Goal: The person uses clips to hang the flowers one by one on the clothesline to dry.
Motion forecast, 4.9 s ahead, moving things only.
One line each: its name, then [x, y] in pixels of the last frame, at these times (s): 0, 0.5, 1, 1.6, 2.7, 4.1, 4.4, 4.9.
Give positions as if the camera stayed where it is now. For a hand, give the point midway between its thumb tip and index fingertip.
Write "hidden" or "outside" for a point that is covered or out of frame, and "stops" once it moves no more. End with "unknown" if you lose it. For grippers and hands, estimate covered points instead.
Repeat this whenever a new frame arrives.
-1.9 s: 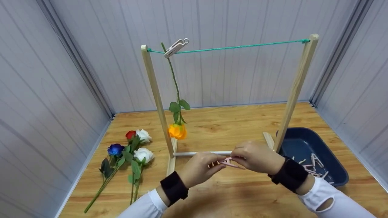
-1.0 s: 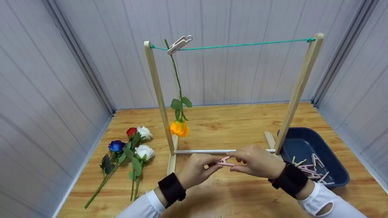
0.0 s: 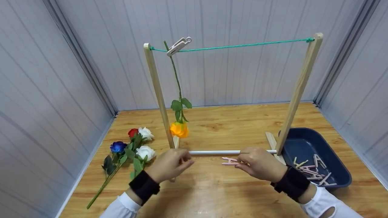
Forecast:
pink clothes clip: [231, 162] [232, 163] [233, 165] [234, 166] [234, 168] [235, 169] [235, 167] [235, 161]
short-stemmed white rose: [139, 165] [139, 165] [143, 158] [145, 163] [157, 155] [157, 150] stops
left hand: [191, 161] [156, 162] [145, 168] [141, 177] [153, 165] [158, 164] [161, 160] [163, 146]
right hand: [234, 164] [236, 166] [236, 167] [236, 168] [238, 171] [240, 171] [239, 170] [238, 164]

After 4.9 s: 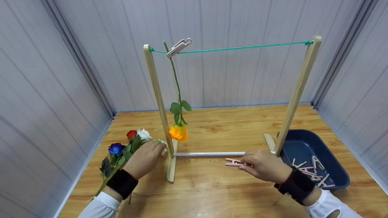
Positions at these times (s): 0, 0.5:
pink clothes clip: [235, 163] [235, 155]
left hand: [162, 148] [169, 140]
right hand: [237, 166] [238, 157]

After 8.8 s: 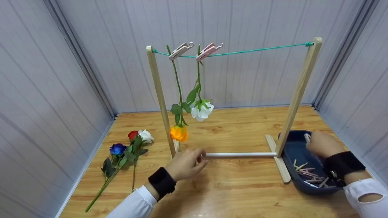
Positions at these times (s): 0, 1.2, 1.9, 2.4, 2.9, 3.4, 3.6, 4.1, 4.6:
pale beige clothes clip: [308, 139] [259, 145] [234, 163] [233, 161] [230, 161] [232, 163] [234, 160] [238, 161] [239, 163]
left hand: [205, 159] [215, 155] [232, 163] [228, 161] [225, 160] [219, 163] [208, 162] [170, 155] [142, 164]
right hand: [310, 147] [261, 150] [239, 167] [236, 165] [231, 161] [236, 165] [239, 163] [242, 165] [244, 168]

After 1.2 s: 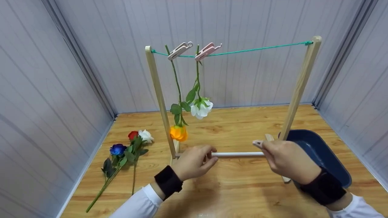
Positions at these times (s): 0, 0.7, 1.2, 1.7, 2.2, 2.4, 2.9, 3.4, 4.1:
pale beige clothes clip: [259, 144] [234, 162] [233, 161] [230, 160] [232, 163] [234, 160] [238, 161] [239, 163] [240, 166]
left hand: [215, 155] [232, 163] [228, 161] [225, 160] [219, 163] [208, 161] [170, 155] [142, 164] [136, 170]
right hand: [261, 149] [239, 167] [236, 165] [231, 161] [236, 164] [239, 163] [242, 164] [244, 167] [245, 170]

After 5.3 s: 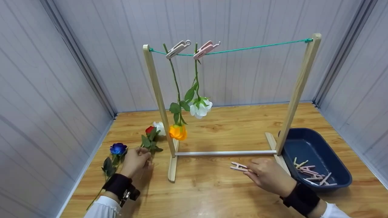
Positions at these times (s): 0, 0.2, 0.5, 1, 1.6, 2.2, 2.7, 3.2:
pale beige clothes clip: [239, 167] [240, 167] [239, 167] [240, 167] [241, 167] [240, 166] [243, 151] [246, 133]
red rose: [149, 145] [149, 143] [148, 139] [149, 135] [148, 139] [149, 137] [161, 133] [180, 129]
long-stemmed white rose: [153, 138] [153, 136] [153, 133] [154, 137] [146, 159] [138, 174] [138, 174] hidden
left hand: [148, 152] [150, 150] [152, 146] [142, 129] [139, 116] [137, 109] [154, 104] [178, 100]
right hand: [244, 171] [245, 171] [244, 171] [245, 171] [245, 171] [245, 169] [248, 156] [251, 137]

